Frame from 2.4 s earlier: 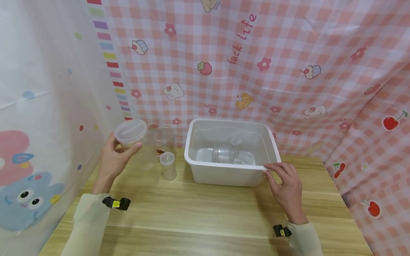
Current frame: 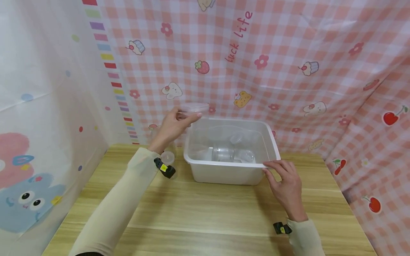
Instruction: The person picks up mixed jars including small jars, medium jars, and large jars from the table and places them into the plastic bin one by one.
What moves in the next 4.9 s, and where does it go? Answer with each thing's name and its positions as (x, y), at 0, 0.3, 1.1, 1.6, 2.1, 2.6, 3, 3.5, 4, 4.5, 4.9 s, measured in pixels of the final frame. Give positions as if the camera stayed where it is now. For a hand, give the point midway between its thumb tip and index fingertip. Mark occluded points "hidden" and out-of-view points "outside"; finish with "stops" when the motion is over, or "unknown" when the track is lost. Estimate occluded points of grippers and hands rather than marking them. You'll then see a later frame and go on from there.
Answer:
large clear plastic jar with frosted lid: (197, 128) (203, 131) (207, 150) stops
left hand: (193, 114) (197, 117) (187, 118) (182, 124) (176, 138) (169, 144) (166, 151) (168, 156) (170, 158) (170, 156) (169, 153)

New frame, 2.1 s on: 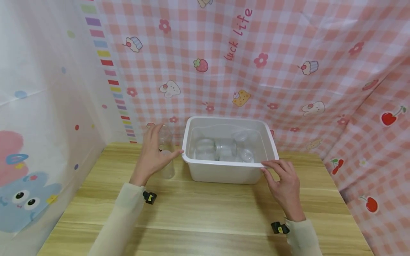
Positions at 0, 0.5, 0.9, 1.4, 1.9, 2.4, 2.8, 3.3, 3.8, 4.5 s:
small clear plastic jar with frosted lid: (167, 167) (167, 167) (167, 167) (166, 164) (167, 164) (167, 162) (168, 160) (168, 156) (169, 151) (173, 141)
left hand: (174, 137) (167, 143) (164, 150) (166, 155) (168, 157) (168, 155) (167, 152) (167, 149) (167, 144) (171, 135)

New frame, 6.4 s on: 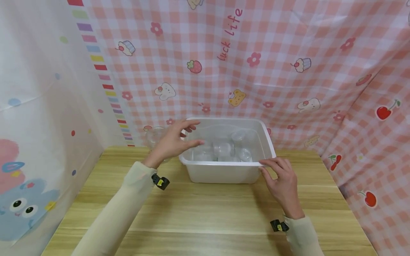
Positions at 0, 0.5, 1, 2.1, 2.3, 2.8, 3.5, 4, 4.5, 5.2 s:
left hand: (202, 132) (184, 127) (173, 128) (156, 131) (154, 132) (155, 135) (157, 138) (158, 139) (156, 140) (152, 137)

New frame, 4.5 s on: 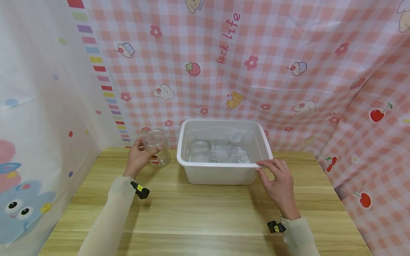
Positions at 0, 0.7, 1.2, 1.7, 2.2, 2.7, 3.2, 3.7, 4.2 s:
clear plastic jar with red label: (156, 149) (154, 145) (153, 136) (160, 129) (173, 123) (188, 124) (196, 131) (215, 145) (215, 145)
left hand: (154, 141) (150, 138) (151, 131) (158, 126) (172, 123) (187, 124) (195, 130) (192, 139) (186, 135)

